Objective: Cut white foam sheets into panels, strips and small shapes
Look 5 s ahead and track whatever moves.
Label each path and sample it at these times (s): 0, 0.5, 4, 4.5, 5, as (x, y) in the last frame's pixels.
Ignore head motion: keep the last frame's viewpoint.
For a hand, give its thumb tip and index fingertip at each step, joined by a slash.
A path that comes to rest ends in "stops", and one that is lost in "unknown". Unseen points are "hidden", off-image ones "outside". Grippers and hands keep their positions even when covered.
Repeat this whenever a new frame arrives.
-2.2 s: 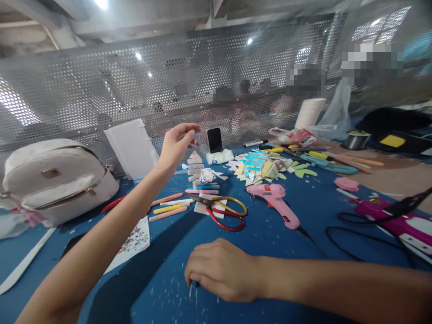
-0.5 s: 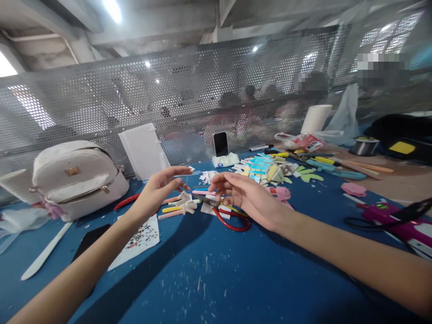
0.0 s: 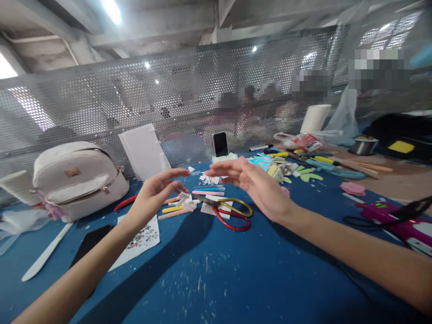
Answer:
string of white foam cutouts: (187, 202) (225, 232) hidden hidden hidden
left hand: (184, 180)/(192, 174) (206, 190)/(218, 182) (276, 142)/(274, 134) (210, 159)/(210, 155) (180, 180)/(179, 177)
right hand: (236, 156)/(211, 166) (214, 190)/(213, 195) unknown

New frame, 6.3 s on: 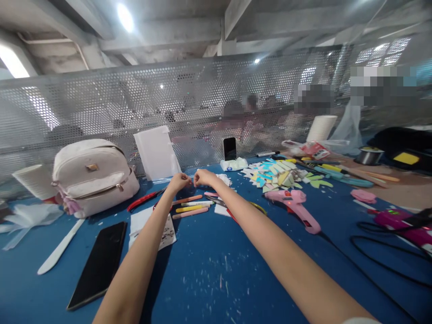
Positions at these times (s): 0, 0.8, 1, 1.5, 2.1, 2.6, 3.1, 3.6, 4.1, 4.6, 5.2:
thin clear fishing line: (192, 179) (189, 153) (185, 148) (183, 148) (218, 131) (237, 124) (257, 119) (263, 117) (259, 119) (210, 126) (196, 132)
left hand: (194, 176)/(192, 174) (181, 151)/(181, 149) (184, 147)/(184, 146) (181, 141)/(182, 137) (194, 167)/(198, 168) (166, 161)/(169, 163) unknown
right hand: (192, 184)/(193, 180) (192, 152)/(192, 149) (183, 154)/(182, 145) (179, 151)/(177, 153) (221, 120)/(216, 121) (241, 116)/(237, 117) (257, 115)/(251, 115) (263, 115)/(257, 115) (256, 114)/(251, 114) (218, 122)/(221, 125) (201, 123)/(206, 127)

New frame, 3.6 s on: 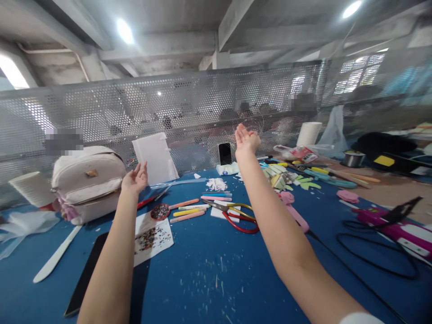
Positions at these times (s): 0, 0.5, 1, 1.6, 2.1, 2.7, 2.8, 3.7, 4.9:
thin clear fishing line: (252, 125) (249, 126) (205, 133) (191, 139) (196, 139) (186, 160) (189, 170) (180, 162) hidden
left hand: (134, 162)/(139, 162) (152, 162)/(153, 163) (182, 158)/(181, 156) (190, 156)/(190, 154) (161, 153)/(162, 153) (167, 162)/(168, 162) (169, 166)/(169, 165) (170, 161)/(170, 161) (192, 240)/(200, 244)
right hand: (253, 123)/(248, 123) (246, 121)/(242, 121) (211, 129)/(214, 133) (196, 131)/(200, 134) (195, 125)/(194, 128) (186, 152)/(187, 151) (187, 163)/(188, 161) (179, 167)/(180, 165) (213, 257)/(214, 260)

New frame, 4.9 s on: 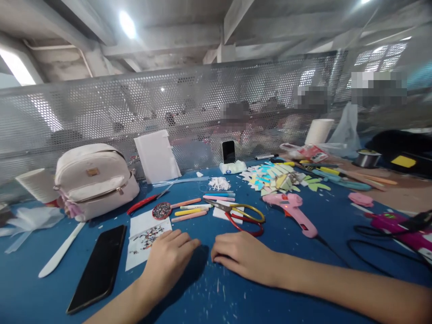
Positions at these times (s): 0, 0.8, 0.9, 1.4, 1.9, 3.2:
left hand: (193, 242)/(201, 246) (199, 236)/(198, 232) (189, 226)/(188, 225) (175, 238)/(178, 241) (174, 265)/(183, 269) (150, 156)/(145, 152)
right hand: (215, 260)/(215, 263) (217, 255)/(215, 260) (218, 250)/(216, 256) (224, 228)/(221, 233) (230, 238)/(228, 243) (186, 160)/(187, 156)

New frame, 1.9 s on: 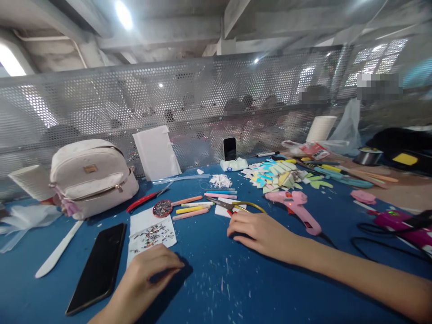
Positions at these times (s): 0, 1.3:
left hand: (177, 265)/(187, 269) (150, 152)/(145, 149)
right hand: (234, 236)/(231, 241) (188, 157)/(188, 153)

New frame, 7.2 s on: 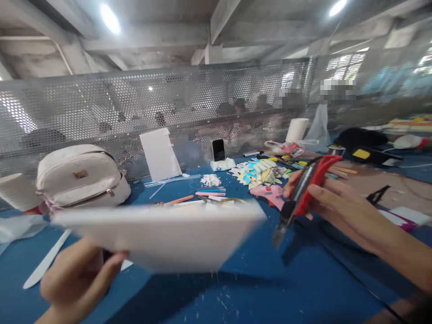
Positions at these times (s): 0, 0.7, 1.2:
white foam sheet: (172, 234) (187, 276) (198, 270)
red utility knife: (307, 187) (268, 226) (291, 238)
left hand: (126, 246)/(126, 238) (178, 242)/(181, 244) (177, 246)/(185, 231)
right hand: (301, 184)/(287, 183) (262, 233)/(250, 222) (252, 238)/(255, 242)

